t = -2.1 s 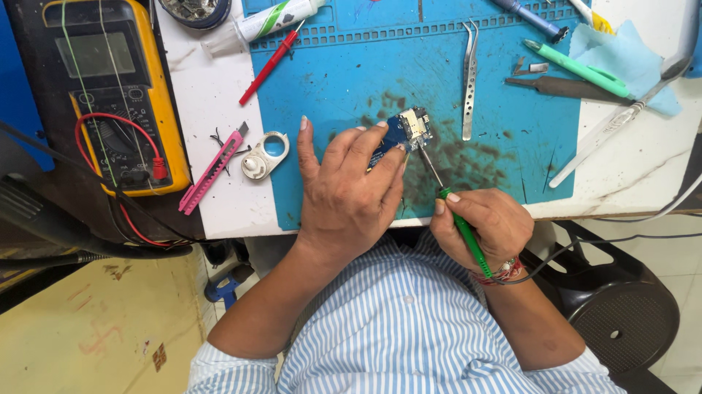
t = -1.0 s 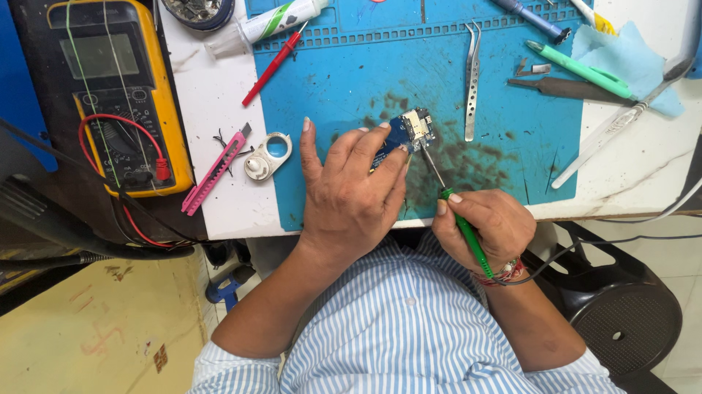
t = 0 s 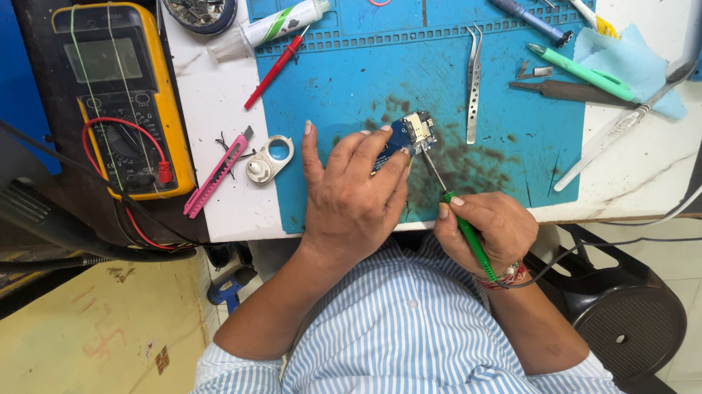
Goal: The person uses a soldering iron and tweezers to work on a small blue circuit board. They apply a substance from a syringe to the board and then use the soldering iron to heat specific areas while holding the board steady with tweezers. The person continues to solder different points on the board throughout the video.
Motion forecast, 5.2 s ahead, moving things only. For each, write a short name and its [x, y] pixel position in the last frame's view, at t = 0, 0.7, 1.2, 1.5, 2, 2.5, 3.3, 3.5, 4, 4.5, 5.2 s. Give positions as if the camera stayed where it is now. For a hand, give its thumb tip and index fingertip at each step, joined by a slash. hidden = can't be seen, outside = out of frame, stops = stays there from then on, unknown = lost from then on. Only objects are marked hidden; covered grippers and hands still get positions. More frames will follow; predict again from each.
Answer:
small blue circuit board: [399, 137] [399, 136] [397, 135] [397, 134] [398, 134] [423, 136] [397, 133] stops
green-handled soldering iron: [461, 221] [461, 219] [460, 218] [460, 219] [463, 217] [495, 216] [479, 216] stops
left hand: [405, 173]/[401, 151] [404, 172]/[401, 151] [404, 173]/[401, 152] [404, 172]/[400, 151] [404, 170]/[400, 150] [408, 167]/[432, 110] [396, 175]/[396, 152] stops
right hand: [443, 203]/[455, 202] [444, 201]/[456, 200] [444, 200]/[457, 199] [446, 200]/[456, 199] [447, 198]/[458, 196] [482, 203]/[497, 195] [462, 200]/[474, 196] [462, 200]/[474, 196] [459, 200]/[471, 197] stops

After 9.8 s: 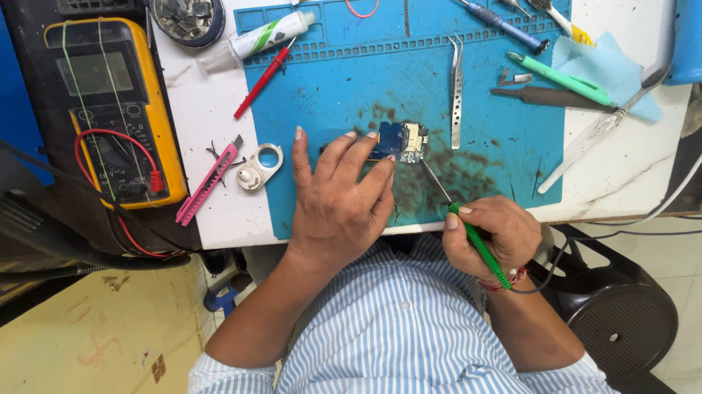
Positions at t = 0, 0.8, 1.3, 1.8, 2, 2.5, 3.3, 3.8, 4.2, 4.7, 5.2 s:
green-handled soldering iron: [468, 228] [458, 223] [457, 224] stops
right hand: [456, 210]/[466, 211] [443, 204]/[453, 205] [441, 205]/[451, 206] [440, 205]/[450, 206] [438, 206]/[450, 207] [435, 207]/[449, 206] [438, 206]/[452, 207] [435, 209]/[450, 207] [435, 208]/[449, 205] stops

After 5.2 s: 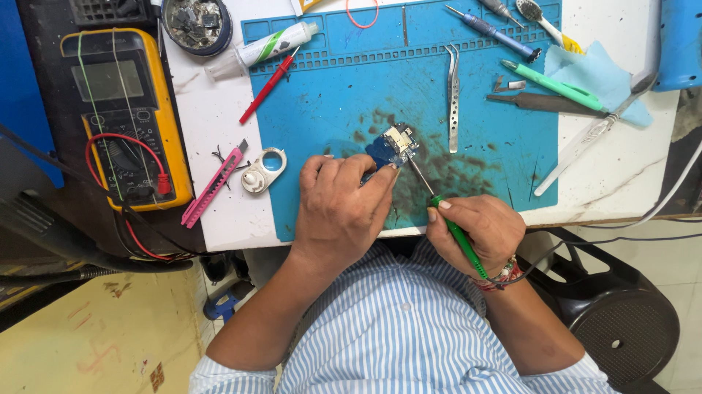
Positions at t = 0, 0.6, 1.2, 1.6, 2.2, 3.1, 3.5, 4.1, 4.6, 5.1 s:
small blue circuit board: [381, 153] [386, 155] [398, 166] [425, 169] [438, 169] [427, 174] [421, 172] [418, 200] stops
green-handled soldering iron: [451, 223] [454, 222] [471, 237] outside hidden hidden hidden hidden hidden hidden
curved metal tweezers: [453, 100] [453, 100] [453, 100] [453, 100] [453, 100] [453, 100] [453, 100] [465, 66] [507, 136] [471, 143]
white syringe with green label: [264, 49] [264, 49] [264, 49] [264, 49] [264, 49] [264, 49] [264, 49] [294, 23] [334, 56] [377, 122]
left hand: [391, 183]/[391, 167] [390, 184]/[391, 166] [389, 185]/[389, 168] [390, 181]/[385, 153] [392, 178]/[389, 152] [395, 179]/[392, 154] [392, 179]/[390, 153] [318, 59]/[295, 12] [336, 75]/[329, 49] [381, 124]/[379, 101]
right hand: [431, 209]/[445, 204] [436, 207]/[449, 203] [456, 228]/[458, 222] outside outside unknown

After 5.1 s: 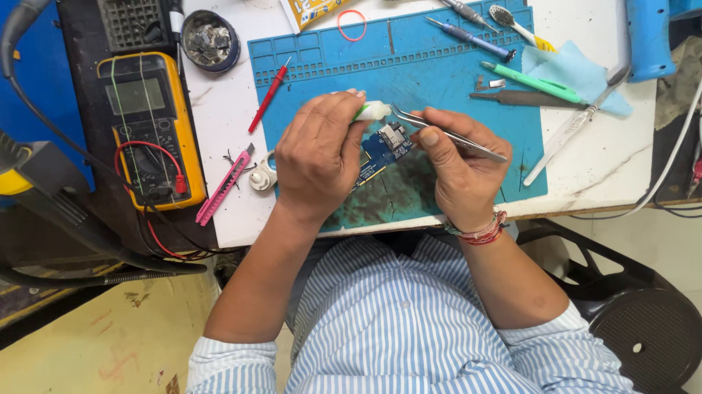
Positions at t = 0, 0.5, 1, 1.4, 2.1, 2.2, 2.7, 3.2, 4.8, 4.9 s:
curved metal tweezers: [450, 135] [451, 138] [452, 137] [453, 138] [453, 136] [453, 134] [456, 137] [460, 166] [371, 160] [367, 159]
white syringe with green label: [358, 112] [361, 112] [362, 111] [363, 111] [364, 109] [364, 106] [356, 98] [314, 85] stops
left hand: [364, 117]/[359, 94] [365, 118]/[363, 96] [365, 118]/[362, 94] [365, 118]/[363, 93] [362, 117]/[363, 93] [361, 117]/[362, 92] [352, 109]/[355, 79] [414, 174]/[424, 152] [386, 160]/[375, 154] [386, 158]/[374, 151]
right hand: [429, 133]/[432, 109] [429, 134]/[431, 115] [433, 131]/[431, 115] [433, 132]/[433, 117] [434, 129]/[431, 114] [434, 129]/[431, 114] [437, 131]/[435, 115] [435, 152]/[448, 148] unknown

